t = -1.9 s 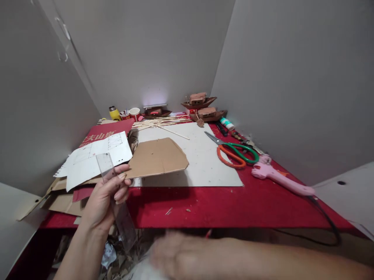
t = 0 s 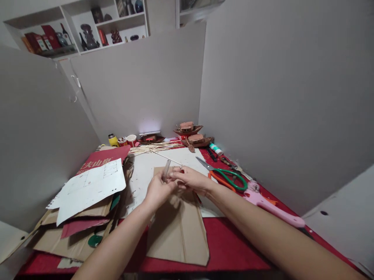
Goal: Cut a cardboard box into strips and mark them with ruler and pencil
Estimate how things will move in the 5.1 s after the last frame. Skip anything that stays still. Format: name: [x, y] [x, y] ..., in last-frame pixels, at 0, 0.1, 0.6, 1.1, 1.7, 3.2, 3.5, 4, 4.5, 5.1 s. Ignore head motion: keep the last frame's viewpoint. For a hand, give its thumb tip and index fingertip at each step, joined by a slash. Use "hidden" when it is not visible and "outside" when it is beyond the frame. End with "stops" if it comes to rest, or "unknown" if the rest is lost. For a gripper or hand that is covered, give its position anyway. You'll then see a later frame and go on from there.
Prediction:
brown cardboard panel: [177, 215] [177, 215] [177, 215] [177, 215] [177, 215] [182, 223] [183, 223] [180, 216] [183, 217] [183, 203]
clear plastic ruler: [165, 172] [164, 172] [169, 189] [171, 190] [160, 192] [161, 198] [165, 198] [165, 199] [166, 202] [165, 191]
red pencil: [185, 173] [183, 174] [187, 183] [193, 181] [192, 179] [192, 179] [193, 178] [191, 172] [195, 167] [204, 161]
left hand: [178, 184]/[176, 176] [177, 183]/[174, 175] [154, 187]/[150, 179] [174, 177]/[170, 180] [158, 182]/[156, 177] [171, 188]/[163, 176] [176, 187]/[165, 176] [172, 185]/[160, 172] [169, 179]/[163, 177] [170, 174]/[170, 173]
right hand: [166, 176]/[169, 181] [164, 177]/[169, 181] [170, 174]/[172, 175] [173, 171]/[175, 175] [175, 176]/[174, 173] [175, 179]/[174, 175] [175, 178]/[175, 175] [182, 173]/[181, 169] [184, 168]/[190, 171] [185, 158]/[183, 160]

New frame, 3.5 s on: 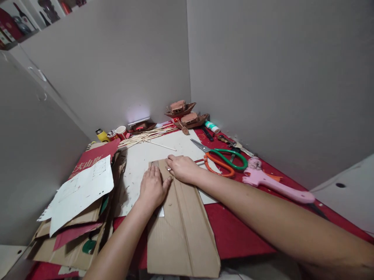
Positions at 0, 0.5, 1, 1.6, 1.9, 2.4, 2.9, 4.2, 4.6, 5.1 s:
brown cardboard panel: [178, 215] [175, 208] [177, 209] [172, 199] [172, 200] [171, 201] [178, 203] stops
clear plastic ruler: [159, 191] [159, 191] [160, 195] [154, 186] [155, 187] [154, 185] [163, 193] [158, 175] [163, 174] [162, 176]
red pencil: [186, 165] [185, 158] [187, 152] [193, 147] [196, 154] [195, 155] [186, 150] [181, 168] [186, 164] [183, 164]
left hand: [169, 177]/[158, 167] [165, 176]/[152, 164] [160, 171]/[155, 169] [157, 168]/[159, 165] [155, 169]/[159, 165] [155, 166]/[156, 164] [151, 180]/[154, 166] [149, 187]/[142, 177] [158, 193]/[151, 180] [152, 187]/[146, 173]
right hand: [168, 168]/[168, 164] [175, 161]/[174, 156] [176, 156]/[183, 157] [172, 147]/[172, 148] [172, 148]/[170, 148] [171, 150]/[170, 149] [174, 151]/[173, 150] [179, 174]/[176, 171] [185, 168]/[181, 164] [181, 167]/[179, 170]

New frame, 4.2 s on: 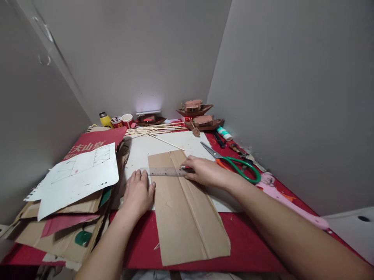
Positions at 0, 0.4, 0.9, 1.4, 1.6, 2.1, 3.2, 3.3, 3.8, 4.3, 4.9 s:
clear plastic ruler: [164, 172] [169, 171] [168, 173] [168, 179] [167, 177] [166, 178] [158, 174] stops
red pencil: [190, 169] [195, 165] [194, 165] [188, 172] [188, 168] [182, 171] [187, 162] stops
left hand: [153, 183]/[144, 171] [162, 191]/[155, 176] [157, 184]/[151, 167] [151, 183]/[154, 181] [149, 179]/[151, 170] [159, 182]/[159, 167] [146, 177]/[155, 172] [144, 176]/[153, 170] [146, 174]/[155, 168] stops
right hand: [187, 174]/[183, 171] [193, 169]/[189, 165] [190, 168]/[188, 170] [183, 176]/[180, 179] [183, 172]/[180, 176] [181, 174]/[173, 173] [183, 166]/[180, 162] stops

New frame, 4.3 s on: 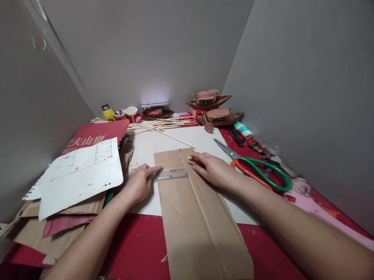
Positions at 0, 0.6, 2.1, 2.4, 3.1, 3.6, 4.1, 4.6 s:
clear plastic ruler: [166, 174] [166, 175] [166, 174] [169, 177] [173, 190] stops
left hand: [152, 174]/[162, 168] [151, 174]/[162, 169] [151, 174]/[161, 168] [155, 177]/[164, 171] [159, 193]/[169, 183] stops

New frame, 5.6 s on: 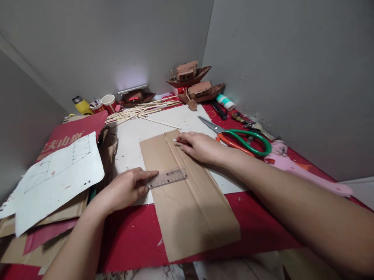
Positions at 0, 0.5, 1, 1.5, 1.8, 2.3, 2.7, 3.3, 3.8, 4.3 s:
brown cardboard panel: [185, 192] [185, 192] [185, 192] [185, 192] [185, 192] [183, 193] [178, 196] [205, 125] [166, 188] [166, 196]
clear plastic ruler: [162, 180] [162, 178] [161, 178] [162, 178] [162, 178] [163, 175] [152, 160] [124, 140] [133, 144] [133, 148]
red pencil: [183, 143] [183, 142] [183, 143] [182, 142] [183, 142] [188, 135] [185, 138] [255, 159] [212, 139] [196, 174]
left hand: [145, 188]/[158, 173] [146, 186]/[158, 173] [145, 187]/[158, 173] [145, 187]/[157, 173] [145, 187]/[158, 173] [143, 187]/[159, 172] [140, 177]/[150, 174] [127, 159]/[131, 150] [132, 165]/[137, 151] [134, 166]/[140, 159]
right hand: [181, 146]/[176, 141] [180, 145]/[176, 141] [180, 145]/[176, 140] [180, 145]/[176, 141] [181, 145]/[176, 141] [182, 144]/[182, 135] [178, 150]/[178, 142] [221, 142]/[220, 146] [195, 158]/[196, 158] [189, 188]/[191, 178]

